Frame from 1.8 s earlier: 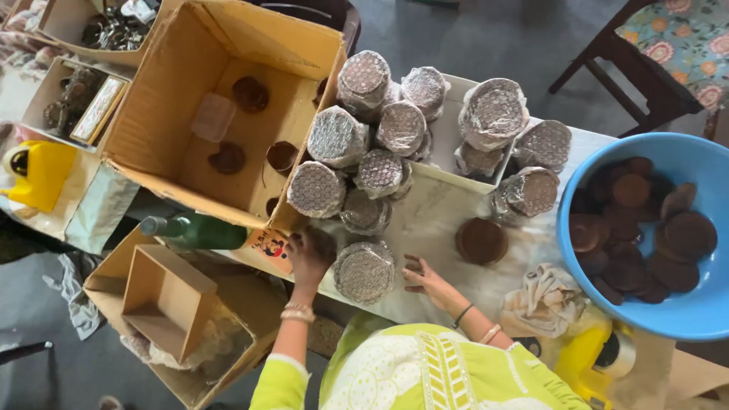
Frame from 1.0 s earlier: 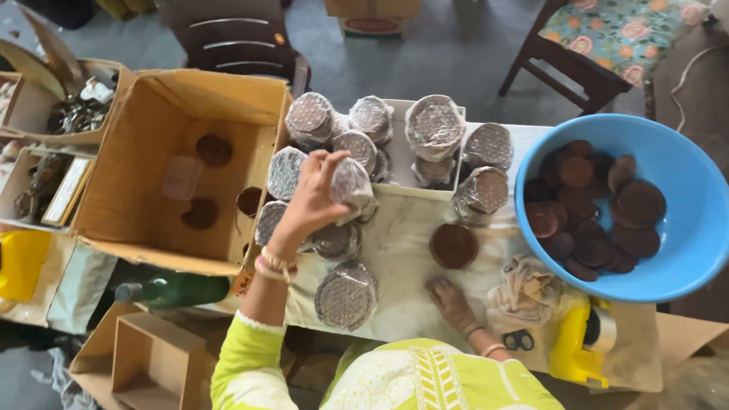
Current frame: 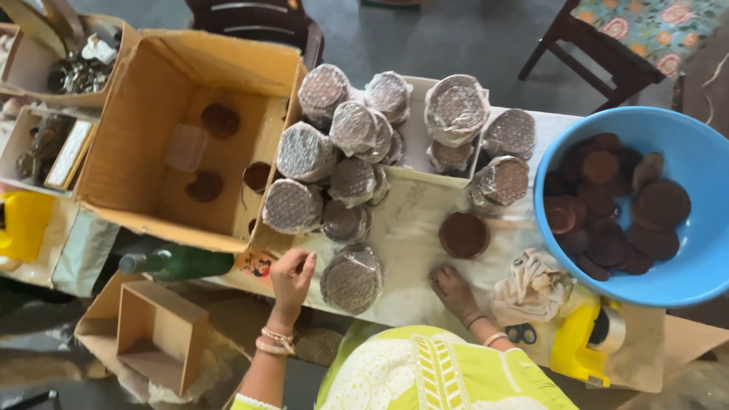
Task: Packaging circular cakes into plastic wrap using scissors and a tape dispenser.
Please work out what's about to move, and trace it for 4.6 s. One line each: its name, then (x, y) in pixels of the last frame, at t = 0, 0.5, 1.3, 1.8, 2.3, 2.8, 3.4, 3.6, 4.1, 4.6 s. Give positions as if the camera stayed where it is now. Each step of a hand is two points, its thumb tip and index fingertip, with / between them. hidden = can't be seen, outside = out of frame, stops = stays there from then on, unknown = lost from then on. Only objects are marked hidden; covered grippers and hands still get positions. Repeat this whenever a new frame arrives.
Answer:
wide bubble-wrapped stack: (351, 280) (353, 283) (315, 272) (306, 261) stops
off-white wiping cloth: (533, 287) (533, 287) (533, 287) (533, 287) (537, 289) (498, 272) (467, 310) (467, 307) (519, 278) (546, 289)
round brown rimmed dish: (464, 236) (464, 236) (464, 236) (464, 236) (474, 237) hidden hidden hidden (468, 256) (453, 244)
left hand: (314, 255)/(311, 259) (321, 290)/(332, 281) (291, 275)/(297, 261) (366, 296)/(366, 301) (467, 268)/(477, 258) (467, 289)/(485, 274) (503, 301)/(497, 291) (496, 297)/(492, 286) (475, 292)/(473, 277) (459, 301)/(469, 288)
right hand: (431, 282)/(432, 278) (382, 281)/(380, 262) (351, 281)/(352, 256) (459, 306)/(455, 296) (524, 302)/(541, 280) (494, 291)/(505, 275) (468, 315)/(466, 295) (469, 310)/(468, 296) (535, 295)/(544, 275) (546, 306)/(553, 296)

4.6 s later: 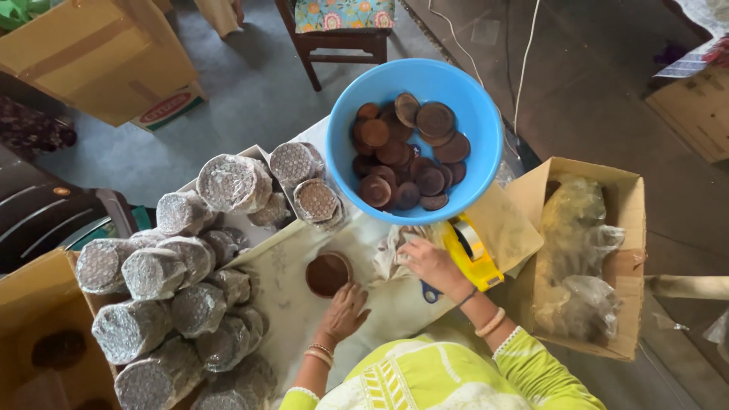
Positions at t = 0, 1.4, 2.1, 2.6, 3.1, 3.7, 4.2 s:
flat brown disc: (435, 120) (427, 100) (441, 127) (343, 246) (318, 278) (323, 274) (331, 273)
left hand: (367, 309)/(364, 292) (371, 310)/(370, 289) (371, 312)/(371, 292) (319, 279)/(337, 265) (303, 282)/(298, 274) (328, 287)/(304, 266) (341, 288)/(313, 259)
right hand: (403, 264)/(401, 252) (437, 98)/(438, 101) (443, 129)/(446, 124) (365, 261)/(351, 255) (358, 285)/(352, 277) (384, 277)/(377, 270) (390, 278)/(383, 268)

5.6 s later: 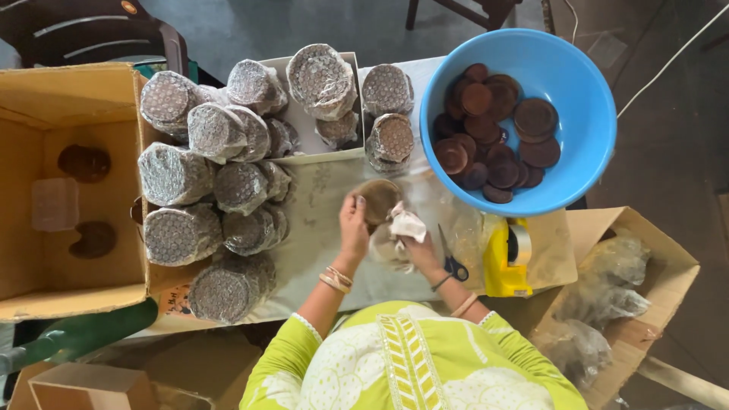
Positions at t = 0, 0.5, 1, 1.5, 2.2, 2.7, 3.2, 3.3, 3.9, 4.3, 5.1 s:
off-white wiping cloth: (400, 233) (440, 221) (444, 221) (449, 223) stops
patterned brown disc: (535, 118) (535, 118) (535, 118) (535, 118) (526, 121) (522, 127) (543, 118) (551, 117) (482, 200) (386, 249) (355, 260)
left hand: (361, 198)/(369, 190) (360, 203)/(367, 191) (374, 231)/(370, 217) (380, 273)/(387, 258) (383, 273)/(392, 256) (383, 271)/(392, 255) (382, 272)/(391, 255) (382, 270)/(391, 254) (384, 265)/(385, 256) (380, 247)/(385, 237) (348, 259)/(341, 248)
right hand: (401, 231)/(398, 223) (438, 235)/(445, 207) (439, 234)/(439, 214) (535, 161)/(531, 162) (521, 120)/(552, 113) (521, 127)/(550, 116) (556, 115)/(561, 116) (567, 113)/(570, 112) (496, 187)/(493, 188) (417, 227)/(410, 221) (510, 133)/(541, 106)

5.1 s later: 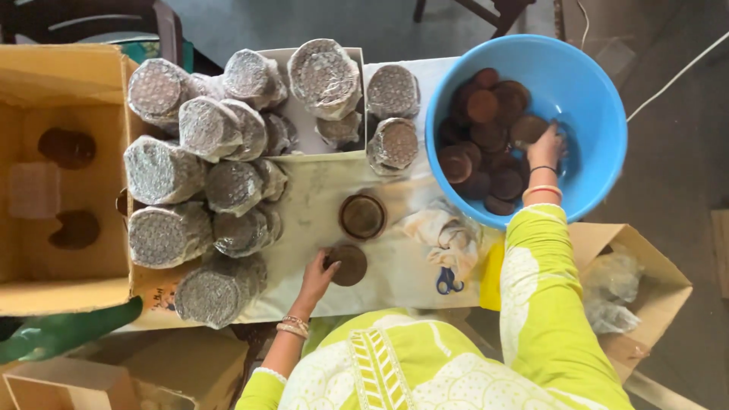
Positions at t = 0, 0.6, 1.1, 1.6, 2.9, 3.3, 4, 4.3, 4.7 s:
off-white wiping cloth: (444, 237) (444, 237) (439, 230) (378, 238) (445, 222) (448, 221) (397, 237) (401, 239) (448, 229)
patterned brown disc: (346, 264) (354, 260) (345, 267) (345, 267) (345, 267) (344, 263) (380, 262) (400, 265) (363, 219)
light brown disc: (529, 132) (506, 166) (370, 242) hidden (360, 218) (361, 217) (361, 217) (361, 217) hidden
left hand: (339, 262)/(333, 250) (351, 253)/(352, 247) (361, 237)/(370, 229) (388, 263)/(392, 245) (345, 212)/(350, 200) (347, 267)/(331, 239) (371, 259)/(378, 254) (393, 267)/(400, 256) (353, 213)/(352, 196)
right hand: (517, 142)/(552, 116) (527, 163)/(529, 159) (439, 250)/(436, 225) (391, 256)/(391, 236) (435, 241)/(444, 219) (437, 242)/(444, 219) (407, 261)/(410, 241) (412, 240)/(419, 236) (444, 231)/(457, 225)

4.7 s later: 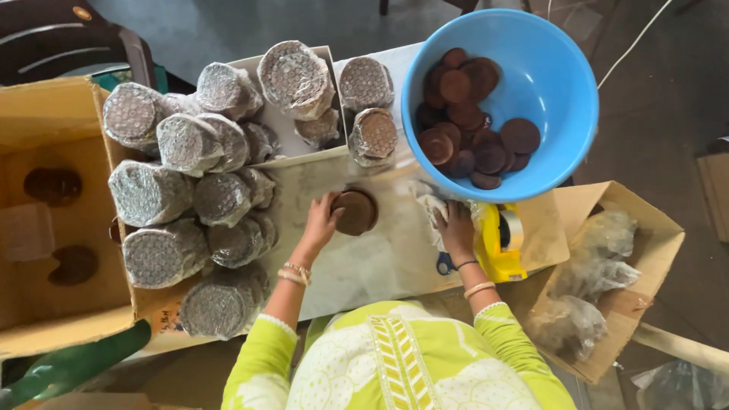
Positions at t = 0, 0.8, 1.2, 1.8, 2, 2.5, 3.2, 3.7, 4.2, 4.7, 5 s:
dark brown disc: (482, 76) (482, 76) (482, 76) (482, 76) (482, 76) (482, 76) (494, 99) (513, 113) (520, 113) (412, 228) (381, 250)
left hand: (342, 208)/(339, 192) (328, 210)/(328, 196) (325, 219)/(320, 207) (322, 222)/(315, 209) (323, 222)/(316, 209) (324, 221)/(317, 208) (326, 218)/(318, 206) (324, 219)/(317, 205) (323, 219)/(316, 206) (341, 225)/(340, 216) (372, 248)/(379, 239)
right hand: (434, 211)/(445, 203) (432, 213)/(443, 201) (422, 231)/(433, 205) (531, 218)/(522, 209) (531, 197)/(525, 188) (525, 63)/(525, 56) (502, 98)/(509, 95) (531, 99)/(529, 95) (535, 106)/(539, 96) (425, 217)/(422, 211) (414, 229)/(415, 214)

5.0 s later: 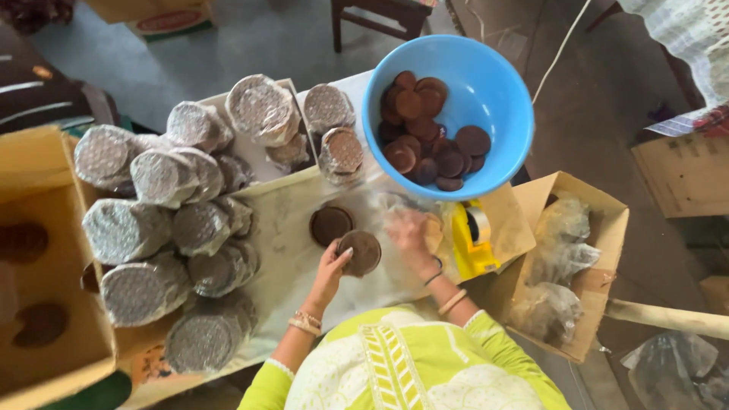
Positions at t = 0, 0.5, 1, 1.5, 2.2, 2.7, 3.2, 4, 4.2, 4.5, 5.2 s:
off-white wiping cloth: (412, 225) (349, 234) (399, 237) (408, 235) (410, 237) (408, 236) (406, 235) (317, 236) (323, 241) (356, 246) (352, 255)
dark brown disc: (359, 253) (363, 256) (367, 258) (325, 227) (329, 227) (323, 226) stops
left hand: (349, 252)/(355, 243) (353, 249)/(361, 240) (361, 259)/(362, 252) (316, 220)/(313, 207) (340, 249)/(318, 206) (323, 257)/(291, 227) (327, 255)/(311, 232) (321, 254)/(303, 233) (322, 253)/(305, 232) (325, 251)/(303, 230) (326, 246)/(304, 228)
right hand: (388, 229)/(387, 215) (372, 253)/(369, 240) (404, 226)/(403, 224) (410, 225)/(416, 213) (410, 225)/(416, 214) (410, 224)/(416, 215) (412, 224)/(420, 211) (324, 258)/(310, 237) (342, 260)/(323, 243) (361, 258)/(355, 242) (362, 274)/(357, 256)

